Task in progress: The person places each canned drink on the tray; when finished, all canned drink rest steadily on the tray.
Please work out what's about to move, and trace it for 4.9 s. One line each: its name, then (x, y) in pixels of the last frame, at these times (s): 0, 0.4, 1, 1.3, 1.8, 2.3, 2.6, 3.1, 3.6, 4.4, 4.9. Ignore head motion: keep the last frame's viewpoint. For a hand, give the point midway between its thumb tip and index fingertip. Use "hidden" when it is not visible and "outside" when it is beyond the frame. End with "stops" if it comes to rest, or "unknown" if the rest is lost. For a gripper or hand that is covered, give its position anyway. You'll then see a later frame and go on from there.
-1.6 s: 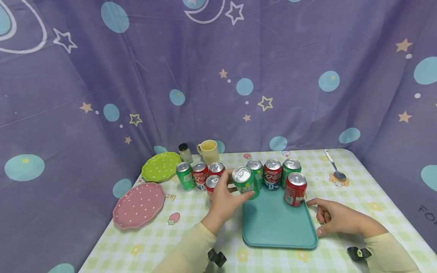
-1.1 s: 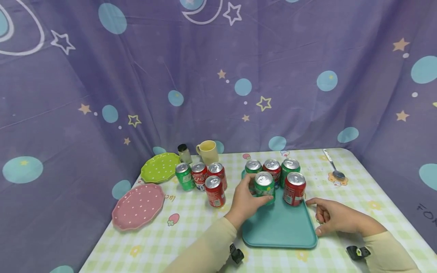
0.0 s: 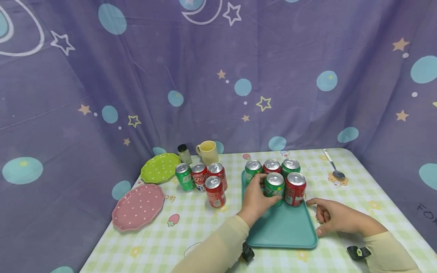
red cola can: (215, 192) (215, 192) (215, 190) (215, 191) (215, 191) (214, 191) (213, 190) (209, 188) (215, 185) (245, 187) (255, 188)
left hand: (269, 185) (256, 177) (208, 182) (211, 188) (211, 191) (211, 190) (209, 189) (205, 187) (211, 184) (242, 186) (250, 187)

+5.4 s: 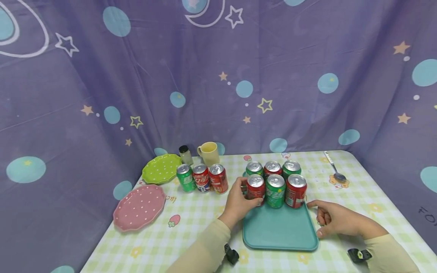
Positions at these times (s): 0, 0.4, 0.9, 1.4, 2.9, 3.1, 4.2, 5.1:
green soda can: (186, 178) (186, 178) (186, 178) (186, 178) (160, 154) (165, 152) (267, 190) (297, 211)
left hand: (251, 189) (247, 183) (200, 158) (176, 164) (154, 152) (159, 150) (263, 186) (294, 207)

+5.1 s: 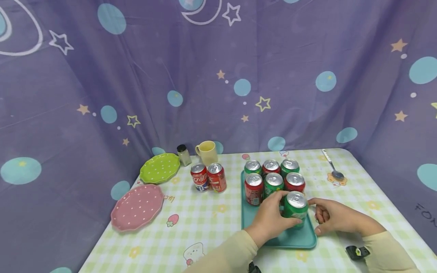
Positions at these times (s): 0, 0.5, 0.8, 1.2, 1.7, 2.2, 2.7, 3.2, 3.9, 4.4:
red cola can with blue print: (200, 177) (200, 177) (200, 177) (200, 177) (200, 177) (200, 177) (200, 177) (198, 177) (193, 176) (169, 160)
left hand: (292, 206) (295, 204) (295, 204) (294, 203) (287, 202) (213, 164) (194, 167) (196, 175) (190, 173) (164, 157)

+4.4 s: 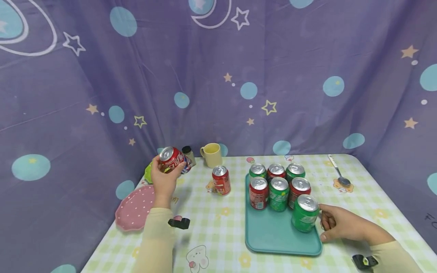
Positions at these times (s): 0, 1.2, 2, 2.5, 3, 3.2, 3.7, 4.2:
red cola can with blue print: (175, 161) (211, 166) (258, 194) (274, 208) (280, 212) stops
left hand: (170, 158) (206, 163) (256, 190) (271, 205) (276, 209) stops

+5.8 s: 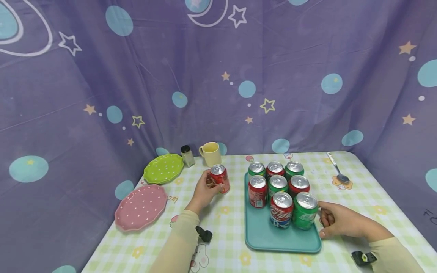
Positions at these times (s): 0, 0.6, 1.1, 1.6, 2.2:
red cola can: (220, 179) (223, 180) (246, 203) (258, 208) (260, 209)
left hand: (215, 177) (218, 178) (241, 201) (254, 206) (255, 207)

